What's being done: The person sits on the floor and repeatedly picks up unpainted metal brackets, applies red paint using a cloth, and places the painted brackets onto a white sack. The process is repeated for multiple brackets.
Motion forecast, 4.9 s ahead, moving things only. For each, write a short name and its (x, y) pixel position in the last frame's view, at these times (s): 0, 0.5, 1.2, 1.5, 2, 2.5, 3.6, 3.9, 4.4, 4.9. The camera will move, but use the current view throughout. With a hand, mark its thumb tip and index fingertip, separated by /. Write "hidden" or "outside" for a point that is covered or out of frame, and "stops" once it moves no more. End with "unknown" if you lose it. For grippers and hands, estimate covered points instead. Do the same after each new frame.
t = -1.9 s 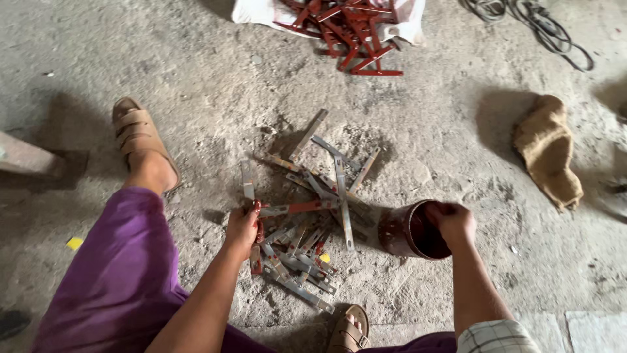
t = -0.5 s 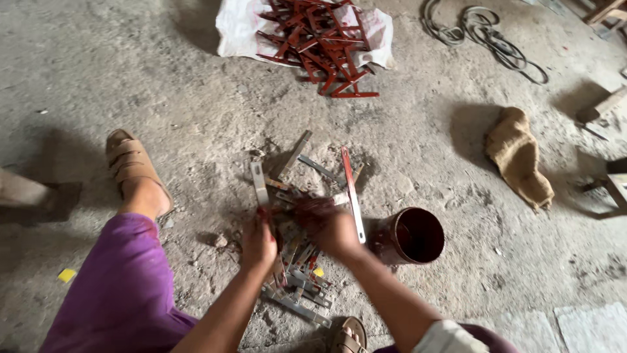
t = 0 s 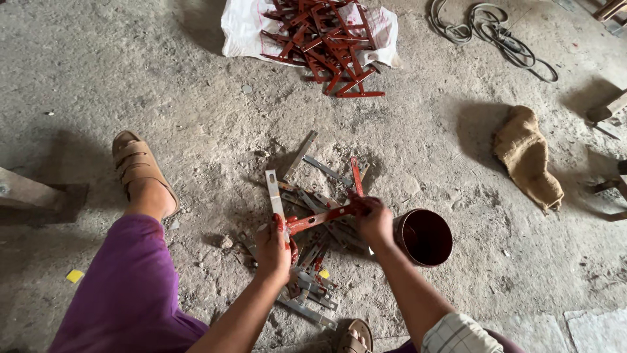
red paint-soaked cloth: (361, 206) (316, 231) (358, 176) (310, 236) (346, 272) (385, 224) (360, 229) (356, 230) (327, 203) (301, 265)
H-shaped metal bracket: (321, 218) (327, 223) (334, 241) (328, 222) (292, 191) (301, 237) (283, 256) (289, 238) (320, 265) (309, 248)
left hand: (278, 216)/(295, 222) (292, 223)/(298, 213) (310, 231)/(317, 237) (294, 222)/(304, 223) (259, 201)/(269, 201) (285, 240)/(291, 213) (263, 265)/(258, 272) (264, 238)/(268, 238) (297, 255)/(301, 263) (282, 240)/(283, 241)
right hand: (353, 204)/(351, 200) (309, 231)/(309, 223) (349, 173)/(351, 164) (308, 238)/(309, 228) (347, 279)/(322, 276) (384, 225)/(388, 216) (363, 228)/(362, 218) (357, 232)/(355, 222) (319, 210)/(319, 204) (291, 270)/(292, 259)

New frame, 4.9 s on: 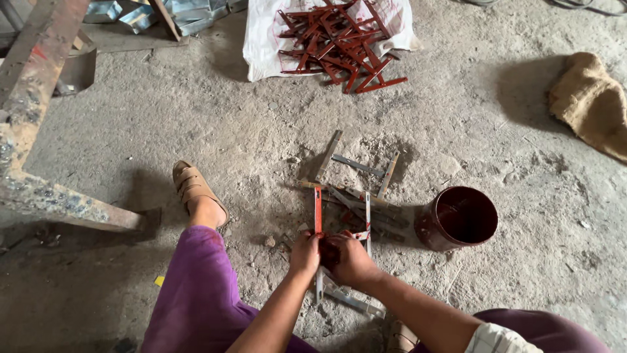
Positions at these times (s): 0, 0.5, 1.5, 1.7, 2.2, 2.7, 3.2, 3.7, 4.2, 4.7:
red paint-soaked cloth: (330, 252) (341, 263) (372, 213) (425, 196) (420, 174) (382, 217) (391, 244) (449, 188) (462, 183) (438, 193)
H-shaped metal bracket: (345, 237) (327, 207) (337, 218) (340, 216) (349, 236) (322, 207) (295, 194) (349, 171) hidden hidden
left hand: (318, 233)/(320, 234) (293, 214)/(297, 214) (293, 215)/(300, 216) (287, 214)/(293, 214) (294, 222)/(303, 227) (273, 209)/(280, 210) (249, 210)/(256, 212) (312, 170)/(325, 174) (328, 171)/(330, 169) (308, 266)/(308, 277)
right hand: (320, 257)/(321, 247) (340, 265)/(337, 263) (371, 219)/(367, 203) (417, 198)/(416, 191) (416, 179)/(409, 165) (381, 219)/(377, 210) (385, 235)/(377, 224) (450, 183)/(453, 174) (471, 177)/(462, 171) (443, 181)/(438, 178)

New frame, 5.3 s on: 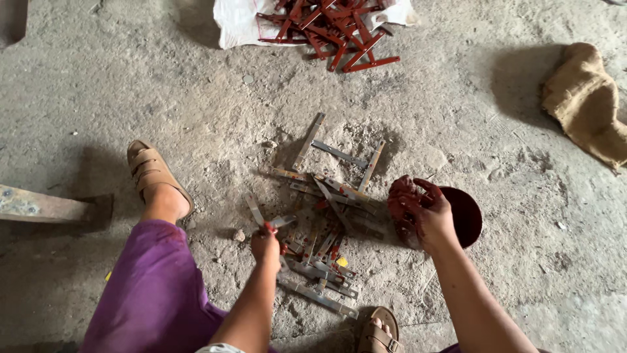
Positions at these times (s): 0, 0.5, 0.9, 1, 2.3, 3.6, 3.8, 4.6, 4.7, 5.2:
red paint-soaked cloth: (407, 202) (395, 208) (382, 221) (390, 202) (385, 215) (306, 265) (305, 265) (334, 242) (303, 264) (349, 239)
H-shaped metal bracket: (297, 218) (294, 222) (311, 236) (316, 251) (332, 218) (335, 236) (326, 230) (304, 206) (306, 208) (331, 226)
left hand: (268, 223)/(272, 230) (263, 208)/(268, 210) (249, 229)/(265, 226) (252, 239)/(270, 236) (284, 230)/(295, 221) (293, 232)/(303, 232) (291, 229)/(297, 232) (261, 206)/(275, 208) (262, 208)/(276, 212) (306, 235)/(317, 231)
right hand: (408, 200)/(415, 184) (385, 212)/(385, 197) (374, 219)/(372, 210) (385, 199)/(384, 191) (363, 222)/(371, 209) (301, 274)/(296, 256) (300, 279)/(295, 264) (330, 250)/(330, 230) (308, 281)/(299, 271) (368, 218)/(342, 223)

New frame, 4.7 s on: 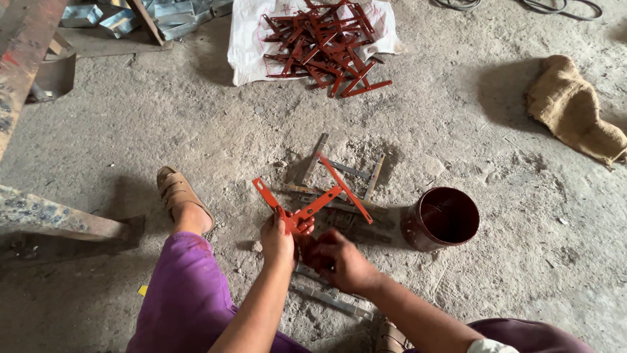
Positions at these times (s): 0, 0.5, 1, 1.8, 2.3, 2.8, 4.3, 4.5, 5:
red paint-soaked cloth: (315, 252) (355, 228) (363, 222) (335, 261) (329, 236) (342, 227) (307, 226) (356, 203) (371, 199)
H-shaped metal bracket: (315, 206) (337, 213) (361, 202) (320, 194) (336, 212) (364, 247) (336, 221) (317, 209) (318, 208)
left hand: (277, 207)/(290, 211) (316, 223)/(325, 219) (287, 254)/(307, 226) (286, 211)/(295, 208) (310, 216)/(319, 219) (327, 239)/(339, 243) (286, 222)/(297, 221) (269, 214)/(276, 215) (264, 213)/(275, 214)
right hand: (321, 268)/(312, 258) (370, 208)/(348, 214) (367, 203)/(361, 205) (341, 273)/(333, 270) (326, 239)/(322, 225) (334, 227)/(335, 221) (316, 242)/(310, 227) (355, 212)/(348, 203) (364, 210)/(359, 201)

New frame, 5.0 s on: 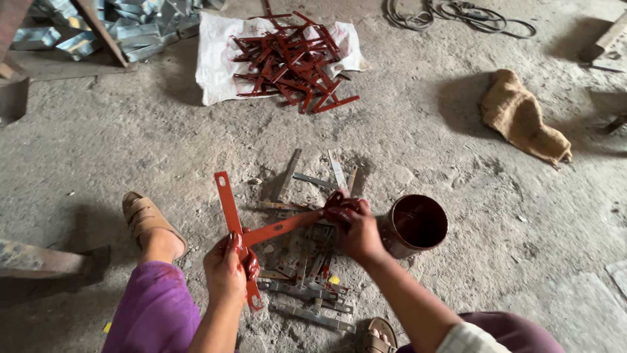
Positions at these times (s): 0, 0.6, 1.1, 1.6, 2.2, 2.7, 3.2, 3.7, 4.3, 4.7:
red paint-soaked cloth: (342, 210) (364, 198) (428, 171) (335, 215) (334, 228) (398, 190) (415, 200) (404, 213) (428, 222) (423, 220)
H-shaped metal bracket: (291, 224) (302, 239) (299, 235) (270, 217) (256, 216) (293, 252) hidden hidden hidden hidden
left hand: (236, 234)/(248, 234) (244, 246)/(256, 245) (241, 243)/(253, 241) (212, 239)/(222, 237) (198, 239)/(211, 238) (268, 239)/(268, 244) (276, 163)/(289, 161) (280, 274)/(277, 279) (307, 300)/(306, 289) (307, 306)/(312, 283)
right hand: (336, 222)/(331, 213) (355, 197)/(350, 192) (416, 161)/(420, 156) (337, 227)/(331, 218) (334, 237)/(326, 225) (401, 198)/(393, 174) (417, 184)/(394, 184) (406, 195)/(403, 192) (431, 215)/(423, 211) (428, 217)/(421, 212)

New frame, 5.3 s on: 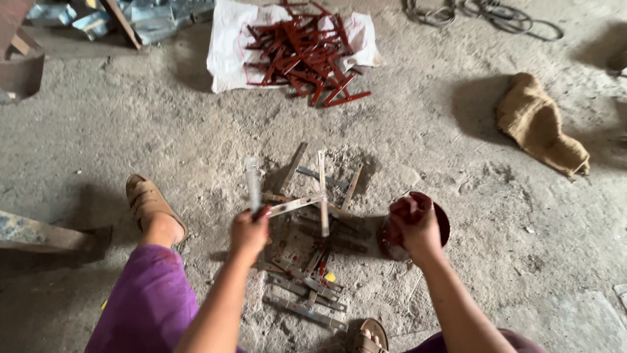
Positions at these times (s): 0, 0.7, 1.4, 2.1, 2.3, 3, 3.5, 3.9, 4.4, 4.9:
red paint-soaked cloth: (408, 214) (406, 217) (435, 195) (384, 216) (356, 213) (292, 250) (350, 215) (292, 262) (299, 256) (353, 193)
H-shaped metal bracket: (291, 205) (317, 232) (306, 231) (282, 208) (283, 207) (311, 225) (312, 233) (309, 232) (323, 247) (333, 266)
left hand: (268, 209)/(271, 215) (262, 240)/(269, 243) (256, 237)/(258, 247) (231, 226)/(246, 231) (223, 225)/(257, 229) (266, 239)/(287, 247) (268, 248)/(279, 249) (261, 246)/(282, 232) (278, 271)/(297, 248) (290, 258)/(304, 261)
right hand: (394, 219)/(411, 201) (393, 212)/(394, 205) (429, 186)/(429, 180) (381, 214)/(375, 205) (353, 216)/(343, 216) (298, 245)/(284, 239) (349, 212)/(342, 205) (289, 268)/(280, 258) (289, 265)/(290, 258) (344, 191)/(349, 181)

